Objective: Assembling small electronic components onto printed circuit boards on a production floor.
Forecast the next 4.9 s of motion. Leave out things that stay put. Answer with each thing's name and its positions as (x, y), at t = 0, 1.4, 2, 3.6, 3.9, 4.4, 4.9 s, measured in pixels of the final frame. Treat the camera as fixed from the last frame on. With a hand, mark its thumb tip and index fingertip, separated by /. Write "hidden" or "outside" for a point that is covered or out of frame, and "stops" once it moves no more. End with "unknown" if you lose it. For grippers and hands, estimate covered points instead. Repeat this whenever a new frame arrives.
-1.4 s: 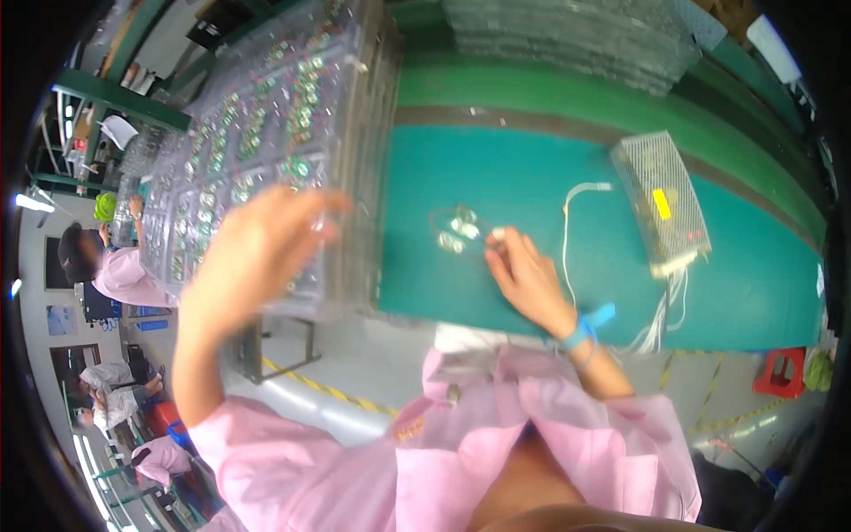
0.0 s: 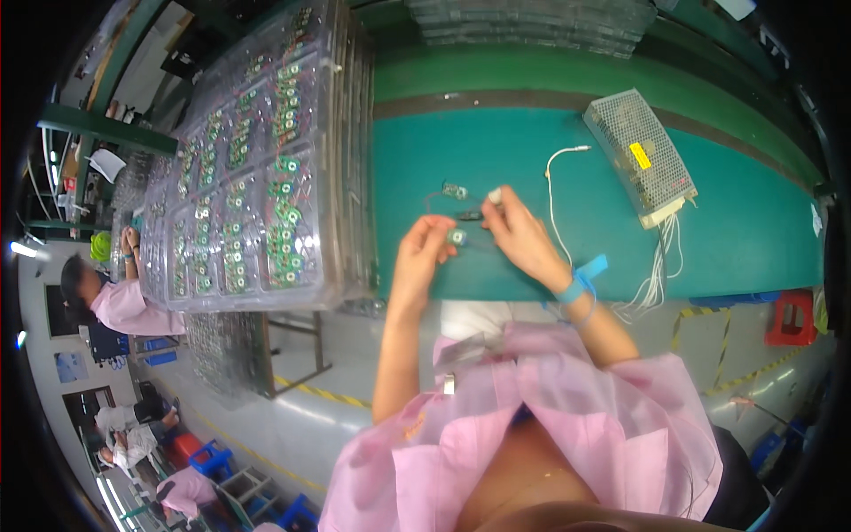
blue anti-static wrist strap: (581, 279) (585, 264) (590, 272) stops
left hand: (445, 227)/(450, 223) (444, 221)/(444, 210) (452, 219)/(454, 209) (243, 59)/(238, 61) (249, 78)/(241, 87) (246, 77)/(237, 91) (246, 76)/(241, 68)
right hand: (488, 214)/(493, 210) (474, 204)/(476, 197) (477, 214)/(476, 218) (498, 219)/(499, 219) stops

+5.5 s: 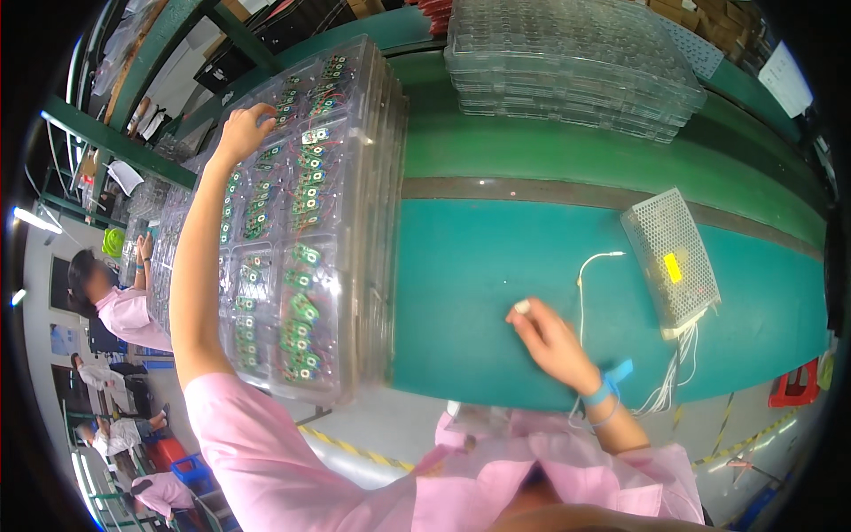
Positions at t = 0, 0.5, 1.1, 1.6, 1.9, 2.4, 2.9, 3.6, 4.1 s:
blue anti-static wrist strap: (608, 383) (616, 425) (679, 460) (681, 465) (657, 472) (634, 449) (612, 426) (605, 440) (587, 463)
left hand: (268, 125)/(267, 113) (348, 366)/(372, 333) (521, 376)/(531, 362) (486, 338)/(492, 321) (491, 362)/(498, 346) (567, 449)/(580, 438) (574, 446)/(580, 429) (565, 455)/(570, 449) (526, 446)/(530, 447)
right hand: (520, 323)/(519, 319) (536, 349)/(539, 341) (707, 370)/(710, 363) (714, 384)/(721, 371) (651, 386)/(658, 373) (589, 355)/(591, 350) (566, 336)/(564, 327) (534, 367)/(526, 358) (516, 400)/(524, 379)

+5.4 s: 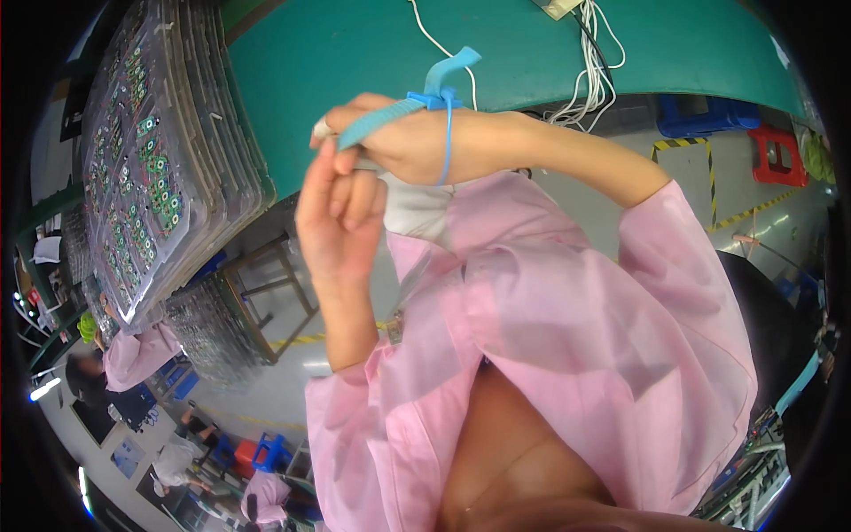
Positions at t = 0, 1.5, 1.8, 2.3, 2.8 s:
blue anti-static wrist strap: (423, 102) (317, 34) (317, 34) (317, 34) hidden
left hand: (327, 160)/(344, 161) (312, 78)/(293, 62) (379, 125)/(379, 117) (413, 197)/(403, 183) (426, 280)/(424, 267)
right hand: (374, 160)/(352, 151) (462, 83)/(452, 112) (445, 117)/(442, 149) (436, 203)/(440, 193) (458, 287)/(440, 281)

